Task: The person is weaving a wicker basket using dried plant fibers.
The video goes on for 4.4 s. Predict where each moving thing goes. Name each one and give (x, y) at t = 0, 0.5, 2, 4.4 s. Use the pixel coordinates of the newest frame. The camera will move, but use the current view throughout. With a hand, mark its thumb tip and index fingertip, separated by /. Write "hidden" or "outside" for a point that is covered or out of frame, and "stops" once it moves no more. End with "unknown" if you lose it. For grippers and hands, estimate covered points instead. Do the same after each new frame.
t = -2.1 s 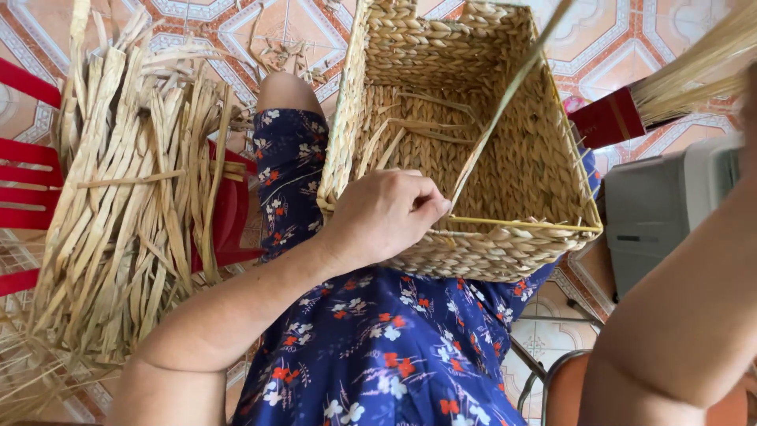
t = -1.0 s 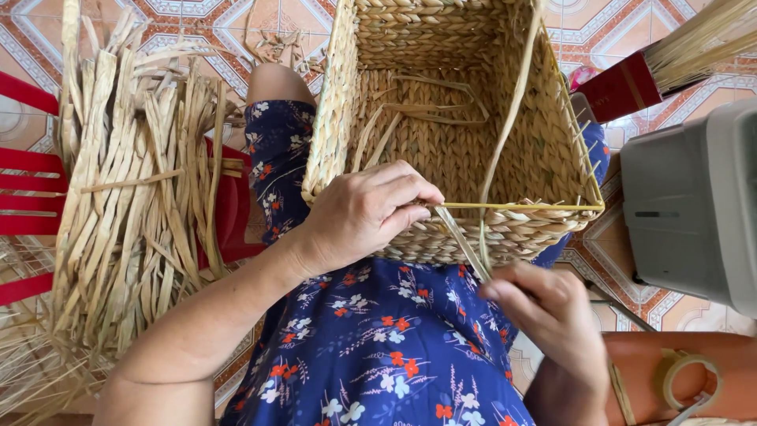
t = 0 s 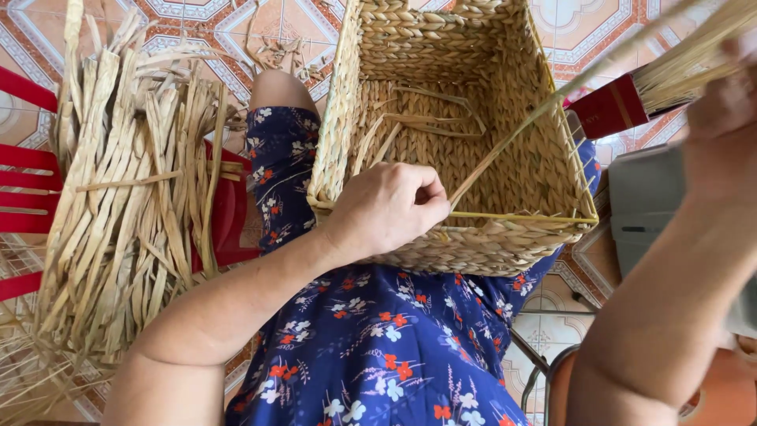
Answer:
long dried fiber strip: (544, 109) (452, 107) (528, 189) (566, 120)
left hand: (443, 203)/(433, 208) (449, 203)/(436, 209) (453, 215)/(456, 200) (462, 225)/(470, 206)
right hand: outside/(705, 94) (469, 256)/(476, 210) unknown

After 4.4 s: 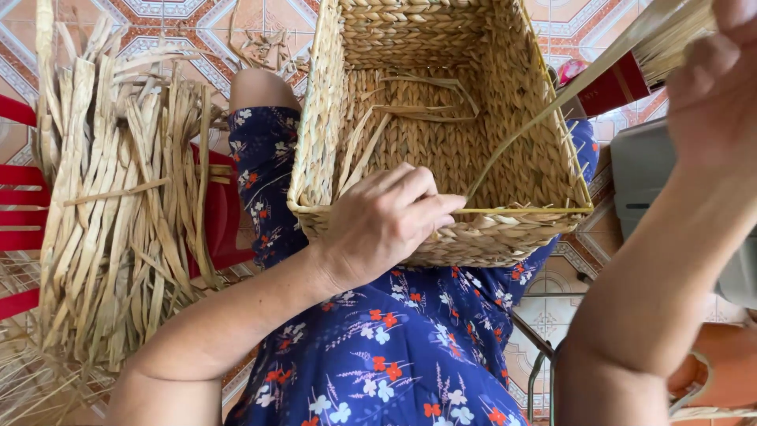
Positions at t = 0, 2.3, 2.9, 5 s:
long dried fiber strip: (550, 109) (538, 94) (432, 117) (602, 140)
left hand: (448, 223)/(455, 203) (453, 219)/(458, 198) (457, 214)/(448, 213) (450, 209)/(477, 191)

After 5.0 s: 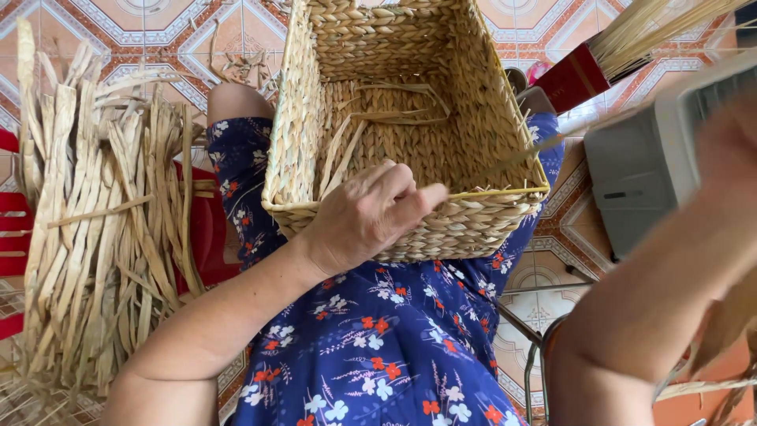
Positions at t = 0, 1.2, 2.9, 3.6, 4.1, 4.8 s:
long dried fiber strip: (562, 136) (377, 145) (570, 137) (428, 129) (367, 128) (373, 141)
left hand: (420, 208)/(442, 190) (429, 203)/(453, 187) (439, 209)/(439, 201) (436, 191)/(431, 191) (433, 206)/(448, 188) (432, 200)/(467, 185)
right hand: outside/(750, 110) (442, 238)/(455, 220) outside (643, 157)/(594, 136) (527, 243)/(514, 219) (423, 254)/(421, 218)

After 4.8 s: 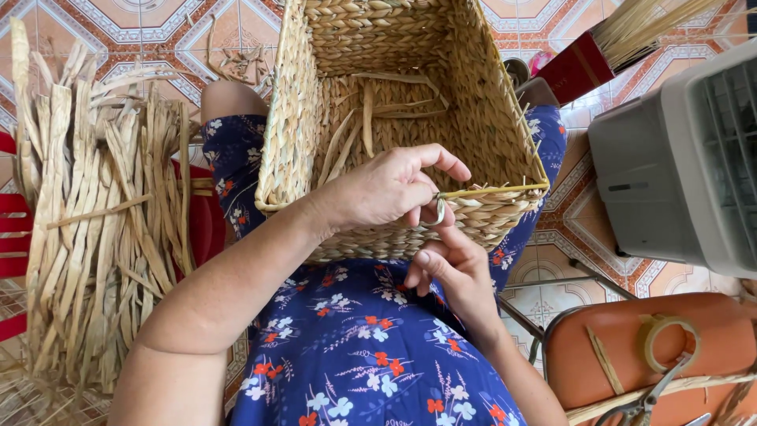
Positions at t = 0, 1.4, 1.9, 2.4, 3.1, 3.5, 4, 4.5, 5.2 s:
long dried fiber strip: (369, 136) (486, 105) (523, 83) (639, 84) (547, 74) (464, 88) (433, 104) (479, 280) (534, 292)
left hand: (430, 194)/(465, 179) (474, 170)/(462, 176) (468, 172)/(471, 172) (474, 209)/(471, 181) (466, 208)/(451, 178) (457, 207)/(453, 191) (454, 184)/(439, 184) (450, 182)/(437, 181) (444, 211)/(438, 200)
right hand: (422, 249)/(420, 213) (513, 112)/(492, 74) (571, 8)/(562, 4) unknown

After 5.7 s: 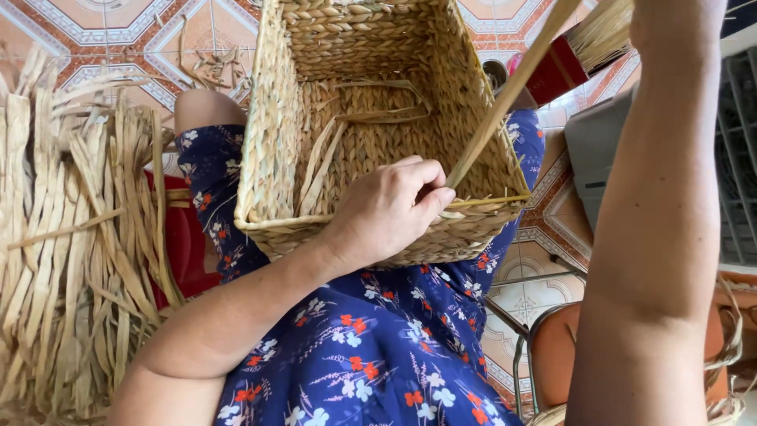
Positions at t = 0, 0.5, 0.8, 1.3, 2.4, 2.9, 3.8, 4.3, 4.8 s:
long dried fiber strip: (515, 89) (589, 111) (558, 84) (500, 95) (447, 103) (422, 132) (571, 286) (507, 95) (577, 107)
left hand: (451, 192)/(434, 193) (460, 213)/(446, 201) (456, 213)/(442, 201) (450, 217)/(441, 192) (455, 204)/(442, 199) (450, 192)/(429, 189) (449, 204)/(439, 199) (460, 199)/(444, 200) (466, 213)/(451, 205)

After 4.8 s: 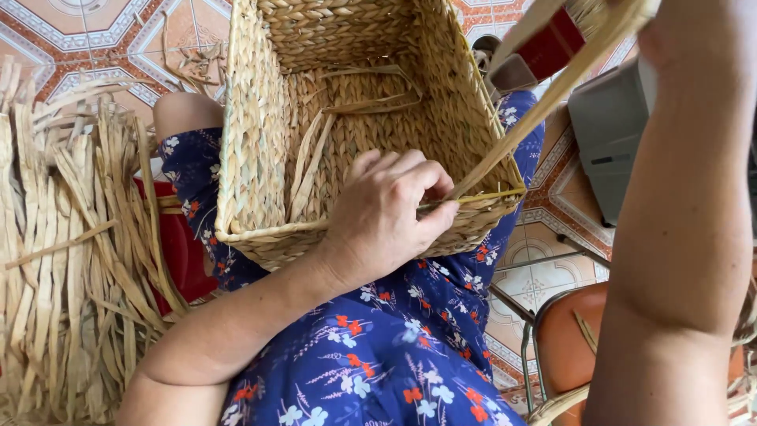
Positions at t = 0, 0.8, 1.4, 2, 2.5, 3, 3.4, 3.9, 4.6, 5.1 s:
long dried fiber strip: (562, 85) (472, 91) (421, 102) (398, 111) (565, 314) (473, 226) (574, 259) (466, 79) (524, 92) (497, 88)
left hand: (453, 205)/(437, 198) (439, 210)/(432, 185) (440, 196)/(422, 193) (437, 193)/(418, 192) (437, 193)/(416, 192) (434, 193)/(411, 189) (455, 230)/(438, 200) (446, 195)/(433, 198) (454, 210)/(433, 193) (452, 210)/(431, 192)

